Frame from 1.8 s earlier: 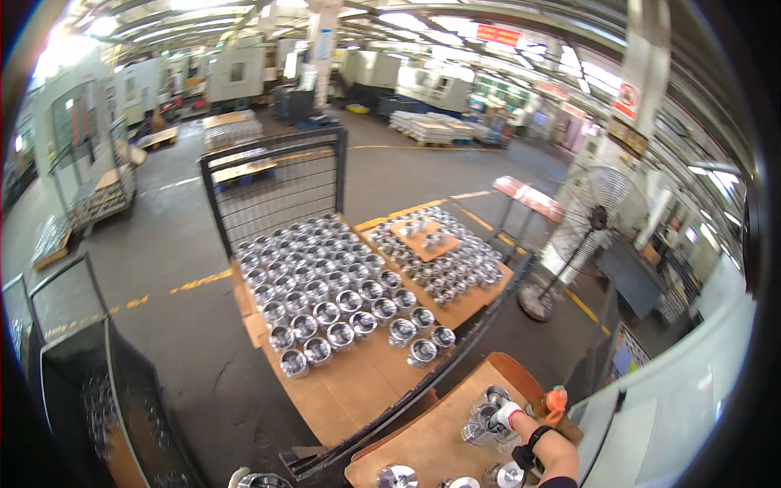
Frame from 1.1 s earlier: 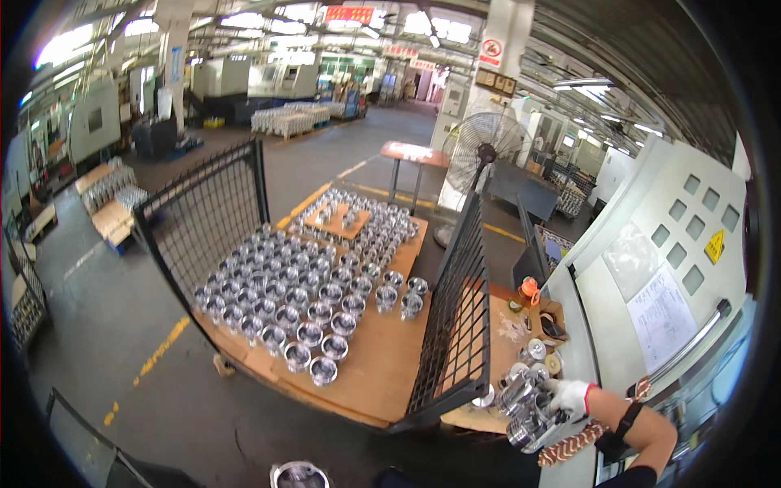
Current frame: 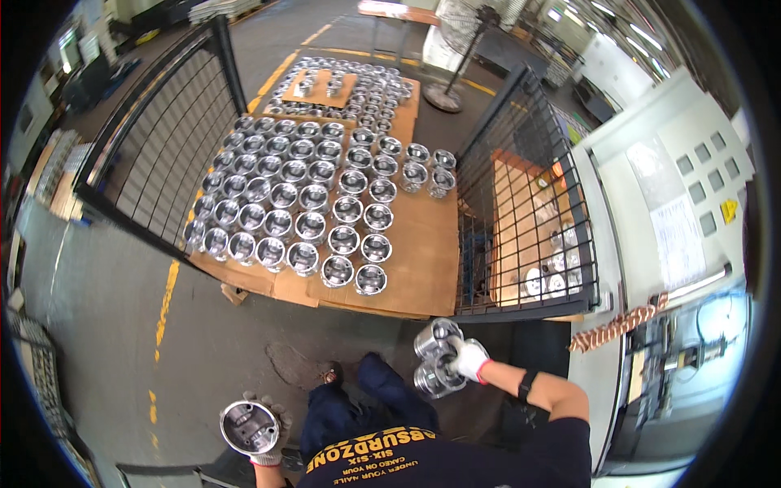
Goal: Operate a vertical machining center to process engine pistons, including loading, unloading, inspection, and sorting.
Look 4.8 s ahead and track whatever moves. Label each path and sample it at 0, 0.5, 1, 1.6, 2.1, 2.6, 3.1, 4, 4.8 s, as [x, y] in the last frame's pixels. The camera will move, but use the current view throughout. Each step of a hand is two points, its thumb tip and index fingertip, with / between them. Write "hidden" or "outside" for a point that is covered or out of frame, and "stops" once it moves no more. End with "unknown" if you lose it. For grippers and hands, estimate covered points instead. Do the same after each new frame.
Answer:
silver piston: [250, 427] [265, 383] [299, 330] [304, 309] [291, 323] [276, 336] [334, 281] [440, 241] [441, 226]
silver piston: [437, 338] [416, 233] [411, 200] stops
silver piston: [451, 366] [443, 252] [434, 217] [444, 202] stops
silver piston: [433, 378] [410, 272] [404, 240] [438, 239] [440, 243] [405, 236] [408, 223] stops
left hand: [226, 413]/[246, 395] [233, 349]/[252, 328] [252, 300]/[271, 287] [275, 286]/[291, 278] [263, 317]/[277, 308] [267, 335]/[279, 325] [291, 278]/[323, 280] [273, 289]/[292, 303] [315, 272]/[328, 288]
right hand: [448, 370]/[450, 340] [418, 259]/[417, 250] [415, 234]/[413, 219] [437, 228]/[425, 212] [435, 255]/[435, 251] [401, 249]/[398, 246] [376, 274]/[373, 268] [421, 253]/[427, 251] [391, 314]/[398, 301]

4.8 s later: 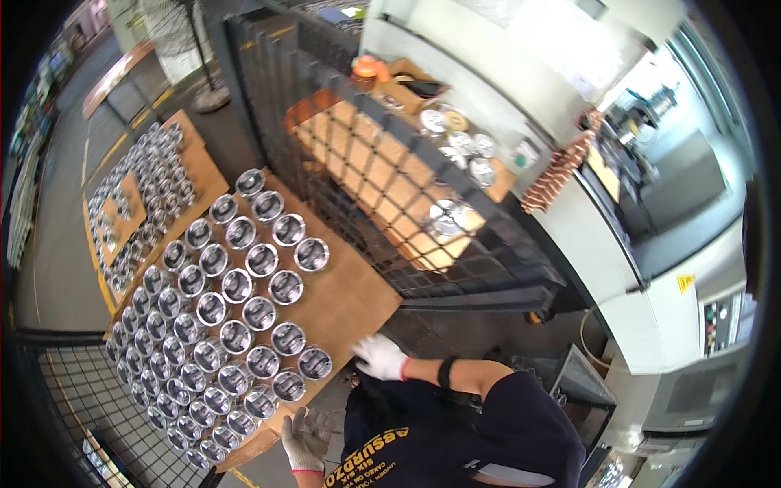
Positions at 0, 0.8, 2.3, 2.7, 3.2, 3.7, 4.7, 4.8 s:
silver piston: [448, 217] [426, 229] [603, 164] [596, 157] [602, 165] stops
silver piston: hidden hidden hidden hidden hidden [555, 429] [489, 421] [492, 429]
left hand: [282, 418]/[302, 410] [438, 348]/[439, 344] [582, 182]/[576, 174] [573, 188]/[567, 183] [579, 195]/[580, 181] [544, 381]/[551, 378] [528, 395]/[530, 396] [526, 399]/[527, 400]
right hand: [360, 366]/[353, 349] [434, 246]/[414, 220] [602, 163]/[612, 156] [594, 159]/[602, 152] [577, 306]/[579, 302] [537, 420]/[534, 421] [481, 413]/[484, 412] [479, 430]/[480, 430]

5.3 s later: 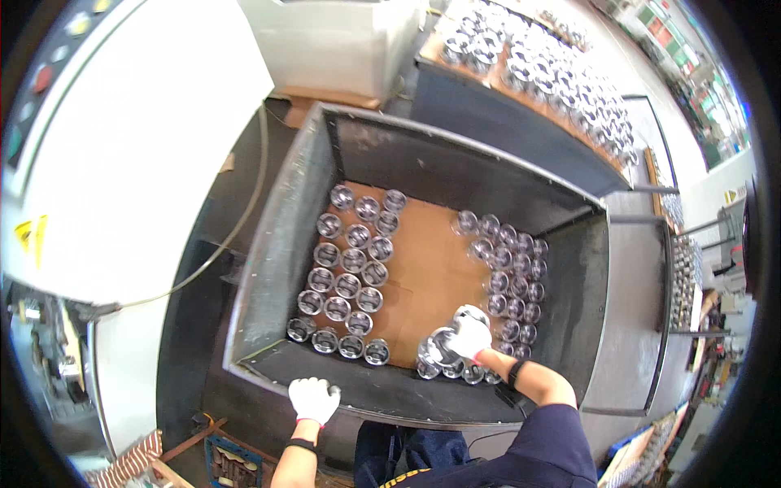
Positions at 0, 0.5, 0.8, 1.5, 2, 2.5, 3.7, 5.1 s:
silver piston: [34, 319] [34, 319] [34, 319] [34, 319] [34, 319] [34, 319] [34, 319] [72, 382]
silver piston: [439, 348] [351, 418] outside outside outside stops
silver piston: [471, 322] [373, 400] [296, 414] [178, 414] outside outside hidden hidden
round yellow clamping pad: [21, 317] [21, 317] [21, 317] [21, 317] [21, 317] [21, 317] [38, 332] [60, 405]
left hand: [335, 388]/[324, 389] [340, 474]/[301, 434] outside outside outside outside unknown
right hand: [450, 337]/[458, 325] [371, 404]/[373, 388] [242, 468]/[231, 461] [187, 413]/[185, 408] outside outside [43, 349]/[30, 318] [81, 424]/[54, 377]

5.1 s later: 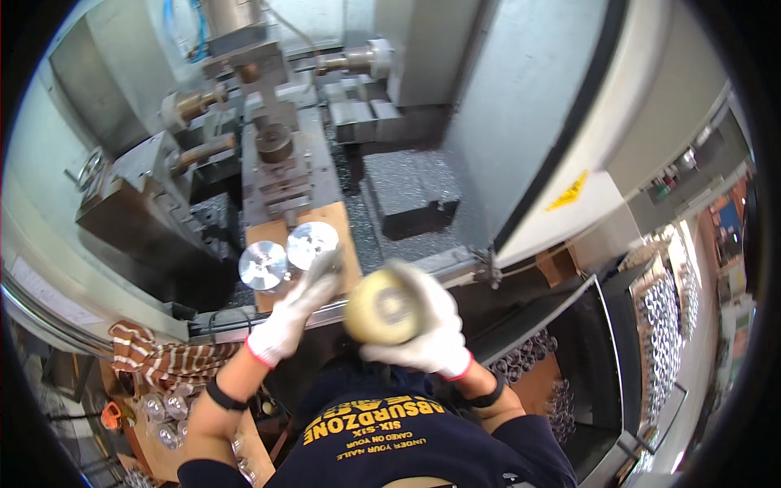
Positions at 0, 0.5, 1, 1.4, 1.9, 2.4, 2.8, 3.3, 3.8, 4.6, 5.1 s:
silver piston: [264, 265] [264, 265] [264, 265] [264, 265] [264, 265] [274, 263] [282, 123] [276, 128] [281, 135] [273, 131] [273, 131]
round yellow clamping pad: [383, 309] [340, 399] [310, 407] [255, 372] [215, 307] [217, 311] [218, 316] [220, 319] [220, 317] [272, 365] [319, 341]
air blow gun with hose: [488, 265] [490, 265] [411, 192] [340, 163] [493, 269] stops
left hand: [327, 281]/[332, 257] [312, 385]/[343, 379] [276, 392]/[309, 381] [221, 360]/[257, 341] [193, 301]/[215, 282] [194, 306]/[215, 282] [193, 314]/[213, 289] [193, 316]/[214, 290] [193, 313]/[215, 288] [250, 367]/[277, 352] [204, 372]/[217, 353]
right hand: [367, 347]/[395, 263] [476, 275]/[490, 266] [390, 216]/[390, 187] [337, 173]/[346, 160] [486, 297]/[483, 300] [268, 284]/[259, 244] [275, 139]/[278, 92] [261, 135]/[264, 102] [256, 127]/[262, 105] [272, 388]/[257, 338] [328, 294]/[297, 330]

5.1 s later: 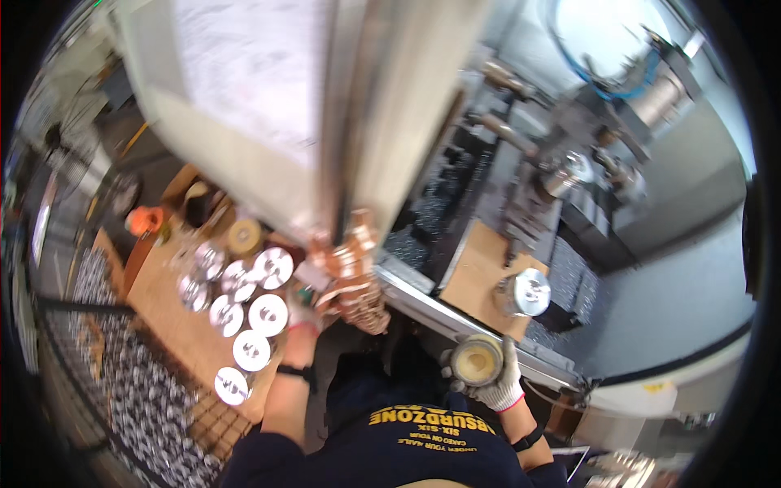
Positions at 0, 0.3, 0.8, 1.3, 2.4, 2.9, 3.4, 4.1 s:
silver piston: [525, 293] [525, 293] [525, 293] [525, 293] [505, 390] [234, 473] [159, 442] [133, 430]
round yellow clamping pad: [477, 361] [542, 304] [572, 154] [578, 148] stops
left hand: [288, 281]/[315, 274] [351, 340]/[361, 344] [453, 306]/[450, 293] [450, 307]/[451, 285] [482, 391]/[457, 338] [243, 470]/[229, 450] [187, 432]/[179, 414] [158, 426]/[160, 393]
right hand: [512, 332]/[460, 338] [558, 318]/[532, 283] [559, 158]/[579, 146] [606, 313]/[611, 291] [539, 404]/[535, 418] [322, 399]/[348, 418] [171, 416]/[162, 410] [138, 363]/[143, 355]

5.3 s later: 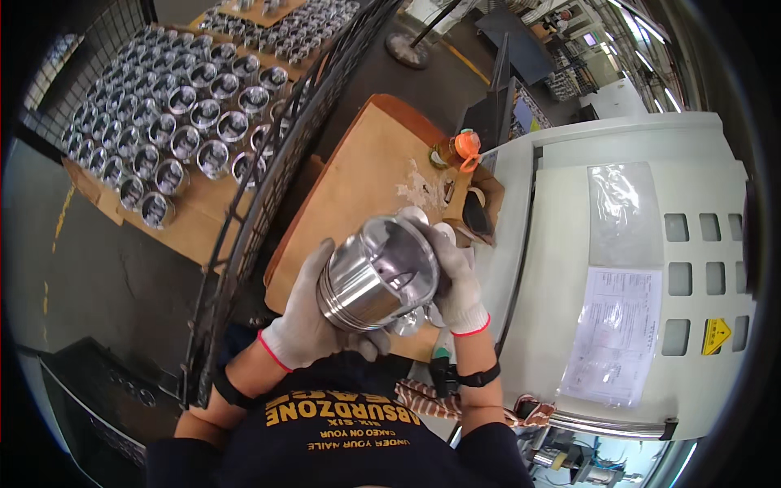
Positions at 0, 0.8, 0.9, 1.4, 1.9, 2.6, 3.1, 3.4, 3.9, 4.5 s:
silver piston: [378, 273] [392, 131] [395, 130] [396, 119] stops
silver piston: [414, 227] [414, 227] [414, 227] [404, 224] [414, 226] [509, 233] [439, 186] [319, 335] [488, 415] [492, 485]
left hand: [330, 243]/[402, 286] [283, 266]/[292, 269] [280, 264]/[287, 267] [280, 270]/[288, 265] [334, 327]/[330, 291] [373, 344]/[375, 312] [363, 359]/[359, 317] [337, 353]/[333, 328] [343, 427]/[357, 413] [485, 444]/[476, 446]
right hand: [442, 239]/[404, 231] [395, 141]/[394, 148] [401, 135]/[400, 143] [387, 245]/[395, 209] [401, 241]/[430, 186] [482, 232]/[509, 182] [394, 187]/[392, 95] [288, 337]/[219, 177] [439, 389]/[468, 325] [460, 487]/[485, 480]

